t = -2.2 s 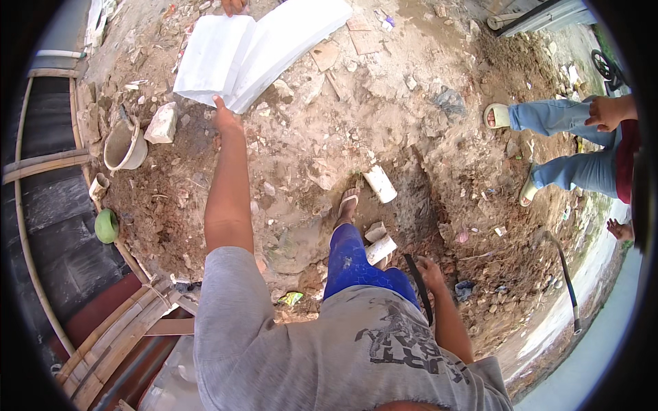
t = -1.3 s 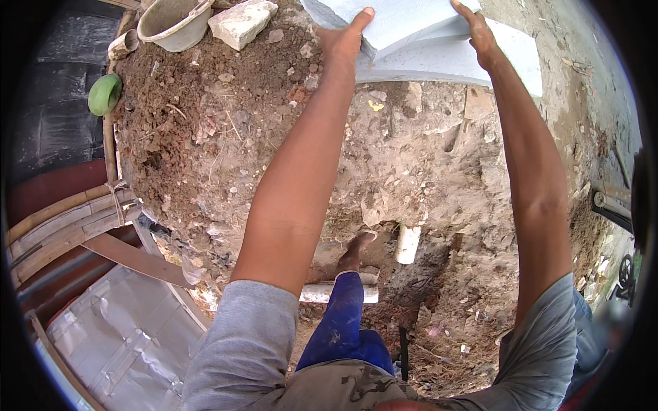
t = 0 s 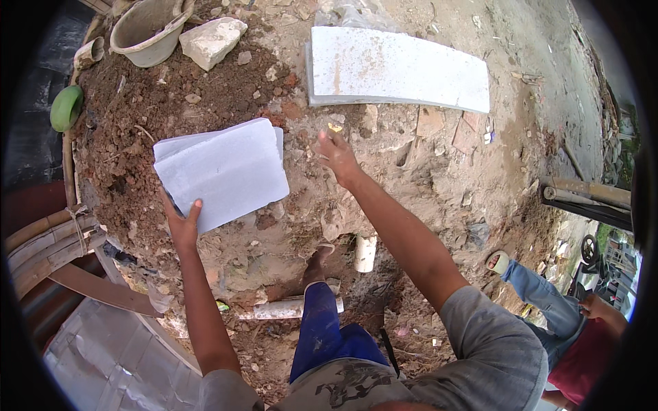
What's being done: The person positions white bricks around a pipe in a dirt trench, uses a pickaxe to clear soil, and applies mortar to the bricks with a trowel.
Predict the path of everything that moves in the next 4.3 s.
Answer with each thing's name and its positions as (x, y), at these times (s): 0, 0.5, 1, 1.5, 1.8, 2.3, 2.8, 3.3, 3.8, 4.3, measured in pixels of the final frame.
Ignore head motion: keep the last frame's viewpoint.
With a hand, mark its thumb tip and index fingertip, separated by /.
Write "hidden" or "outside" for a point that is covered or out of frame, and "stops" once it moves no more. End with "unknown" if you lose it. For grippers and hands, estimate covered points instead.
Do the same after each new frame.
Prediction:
stack of two short white bricks: (221, 173) (250, 172) stops
long white brick: (399, 66) (396, 62) (373, 139) (387, 296) (361, 363) (359, 344) (367, 281) (362, 268) (361, 269) (368, 269)
left hand: (201, 199)/(164, 186) (341, 23)/(323, 3) (355, 158)/(334, 156) (392, 296)/(426, 280) (351, 340)/(380, 333) (371, 319)/(384, 323) (384, 273)/(398, 279) (377, 265)/(392, 268) (378, 269)/(393, 270) (380, 273)/(396, 274)
right hand: (322, 131)/(330, 130) (359, 73)/(359, 91) (418, 158)/(409, 154) (414, 333)/(429, 321) (378, 378)/(388, 369) (376, 370)/(385, 364) (381, 317)/(390, 312) (377, 303)/(388, 298) stops

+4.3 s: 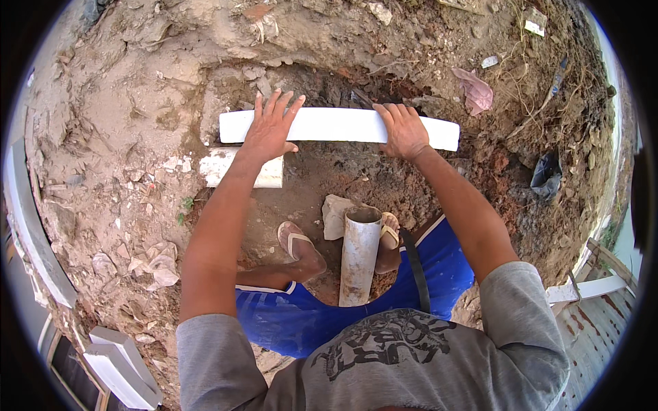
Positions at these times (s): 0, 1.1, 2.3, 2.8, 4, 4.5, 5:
long white brick: (339, 125) (358, 160) (342, 150) (343, 149) (338, 193) (349, 155) (320, 145)
left hand: (299, 141)/(303, 102) (249, 234)/(232, 198) (238, 252)/(211, 218) (240, 258)/(212, 225) (239, 270)/(214, 239) (230, 272)/(205, 241) (301, 265)/(290, 229)
right hand: (384, 145)/(378, 104) (416, 123)/(408, 94) (420, 125)/(409, 92) (420, 125)/(411, 93) (410, 83)/(418, 42) (373, 135)/(376, 98) (338, 130)/(324, 88)

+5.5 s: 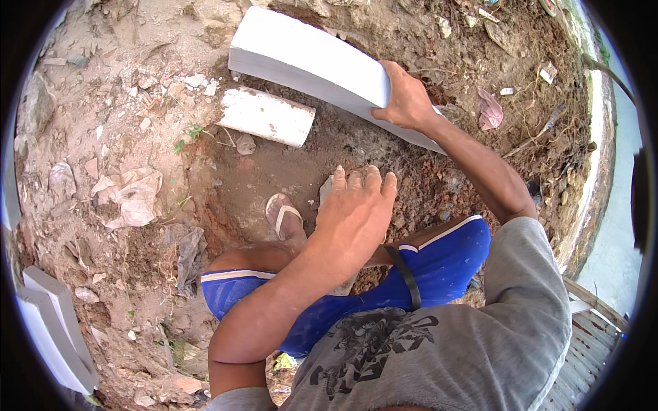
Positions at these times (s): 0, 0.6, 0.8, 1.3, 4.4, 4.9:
long white brick: (329, 72) (265, 66) (278, 69) stops
left hand: (380, 214)/(387, 173) (367, 234)/(366, 206) (334, 252)/(328, 224) (273, 356)/(269, 322) (623, 148)/(616, 140) (603, 209)/(598, 198)
right hand: (375, 108)/(383, 62) (269, 80)/(273, 42) (328, 159)/(327, 120) (483, 360)/(491, 348) unknown

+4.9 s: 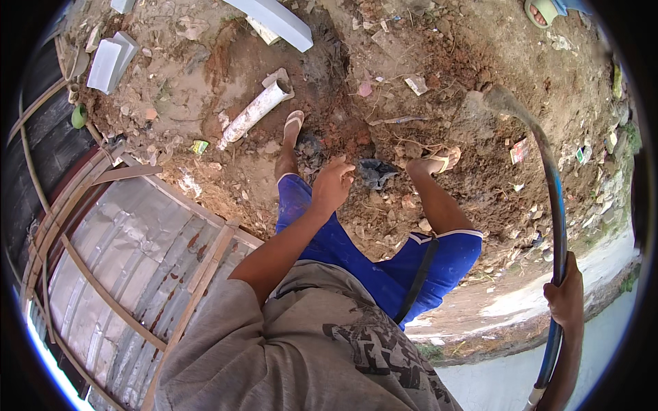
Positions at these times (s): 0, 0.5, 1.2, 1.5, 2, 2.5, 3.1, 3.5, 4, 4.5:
hoe with blue-marked handle: (558, 211) (266, 178) (205, 136) (191, 109) (333, 159) (300, 196) (342, 173) (329, 234) (268, 105) (328, 215)
left hand: (353, 177)/(356, 167) (270, 139)/(272, 147) (184, 94)/(185, 98) (167, 71)/(160, 72) (336, 132)/(329, 127) (306, 176)/(301, 171) (336, 147)/(328, 142) (336, 232)/(330, 226) (264, 79)/(257, 80) (335, 201)/(327, 196)
right hand: (545, 281)/(556, 254) (279, 245)/(287, 218) (268, 228)/(274, 215) (271, 179)/(276, 166) (344, 245)/(353, 241) (312, 285)/(324, 278) (348, 249)/(357, 246) (330, 326)/(342, 319) (318, 199)/(325, 197) (336, 290)/(342, 287)

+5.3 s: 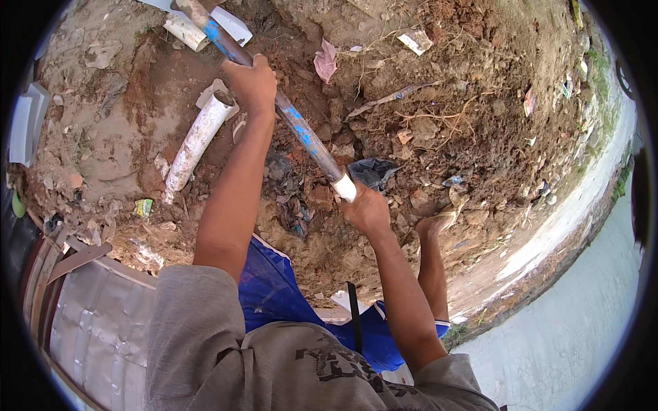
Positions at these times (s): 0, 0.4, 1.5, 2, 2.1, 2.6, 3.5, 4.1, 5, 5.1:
hoe with blue-marked handle: (269, 95) (315, 219) (310, 167) (324, 273) (277, 191) (291, 91) (278, 126) (289, 76) (341, 276) (339, 281)
left hand: (262, 55)/(246, 62) (326, 207)/(315, 206) (316, 151)/(305, 152) (337, 270)/(328, 266) (297, 196)/(285, 193) (292, 68)/(280, 71) (293, 118)/(280, 118) (286, 56)/(275, 60) (354, 277)/(341, 272) (355, 288)/(343, 283)
right hand: (344, 207)/(354, 205) (369, 328)/(377, 318) (357, 272)/(366, 266) (360, 370)/(373, 358) (354, 318)/(362, 303) (352, 183)/(357, 182) (355, 235)/(362, 218) (343, 160)/(351, 161) (371, 353)/(381, 345) (370, 359)/(382, 350)

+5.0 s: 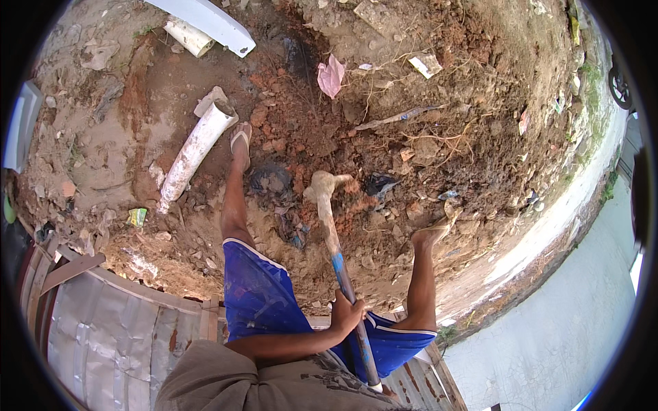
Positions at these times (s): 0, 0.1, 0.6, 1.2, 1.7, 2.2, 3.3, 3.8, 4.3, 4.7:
hoe with blue-marked handle: (345, 288) (343, 292) (302, 107) (305, 107) (301, 73) (314, 102) (301, 113) (331, 228) (303, 142) (333, 157)
left hand: (360, 289)/(347, 285) (360, 300)/(349, 295) (308, 90)/(295, 89) (318, 88)/(305, 87) (299, 53)/(287, 56) (308, 77)/(300, 79) (303, 93)/(288, 95) (343, 224)/(331, 220) (305, 118)/(292, 120) (333, 133)/(322, 132)
right hand: (372, 360)/(381, 352) (370, 365)/(381, 357) (363, 222)/(371, 211) (374, 204)/(378, 196) (360, 161)/(359, 145) (359, 208)/(367, 196) (346, 240)/(351, 230) (364, 352)/(372, 340) (348, 264)/(355, 249) (357, 266)/(364, 255)

